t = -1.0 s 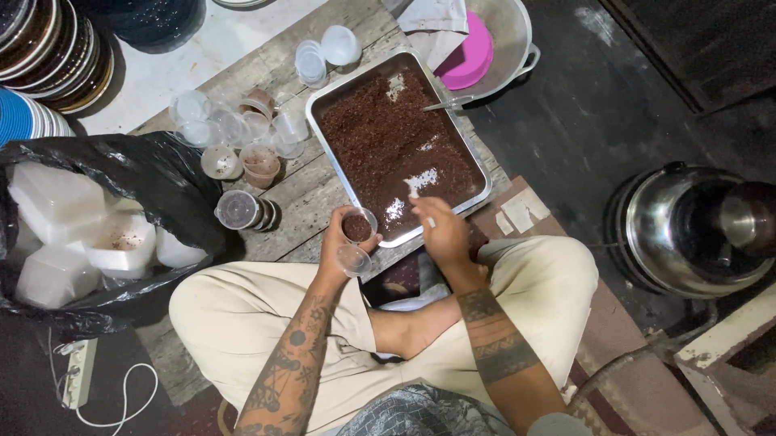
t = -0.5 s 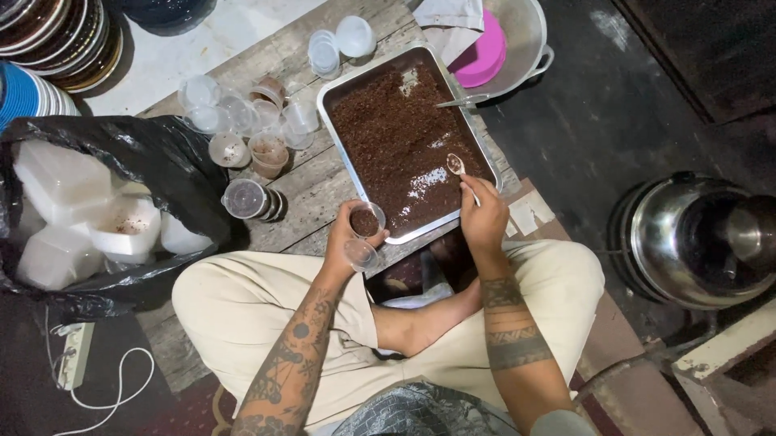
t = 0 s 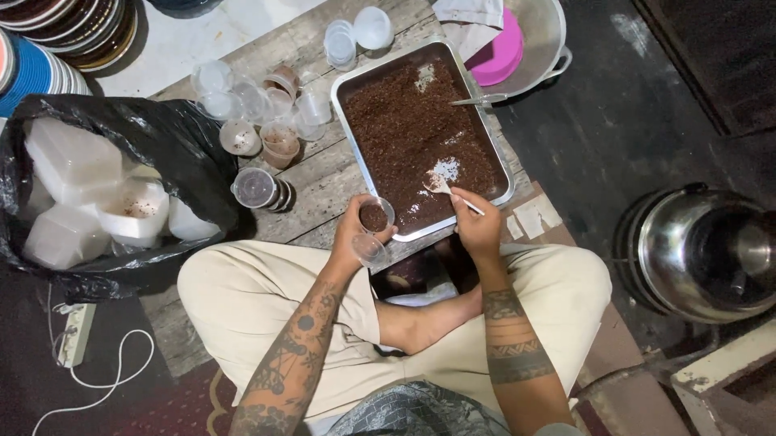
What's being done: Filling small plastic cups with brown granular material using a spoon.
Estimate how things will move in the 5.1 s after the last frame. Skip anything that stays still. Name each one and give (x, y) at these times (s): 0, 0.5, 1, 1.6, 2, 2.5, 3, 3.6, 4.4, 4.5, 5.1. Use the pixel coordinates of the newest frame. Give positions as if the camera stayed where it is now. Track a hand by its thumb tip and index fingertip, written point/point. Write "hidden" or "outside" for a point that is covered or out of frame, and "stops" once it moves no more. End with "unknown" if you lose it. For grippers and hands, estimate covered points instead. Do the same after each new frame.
white plastic spoon: (449, 191) (403, 213) (399, 219) (408, 214) (401, 219) (397, 225) (412, 216) (405, 224) (411, 219) (431, 206) (446, 193)
right hand: (455, 197)/(451, 188) (417, 223)/(413, 214) (412, 228)/(409, 218) (423, 223)/(419, 215) (418, 223)/(412, 215) (410, 228)/(404, 220) (429, 219)/(423, 211) (418, 224)/(413, 219) (427, 217)/(420, 212) (444, 214)/(439, 205) (449, 204)/(446, 195)

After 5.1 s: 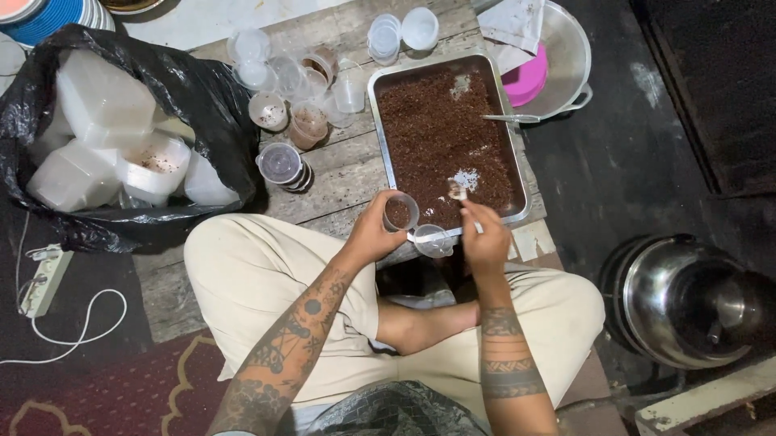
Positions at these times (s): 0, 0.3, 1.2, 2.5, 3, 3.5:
white plastic spoon: (463, 201) (460, 203) (419, 218) (432, 214) (413, 226) (421, 226)
right hand: (464, 212)/(463, 203) (464, 212)/(464, 202) (428, 232)/(428, 222) (450, 222)/(444, 216) (428, 233)/(427, 225) (438, 233)/(434, 225)

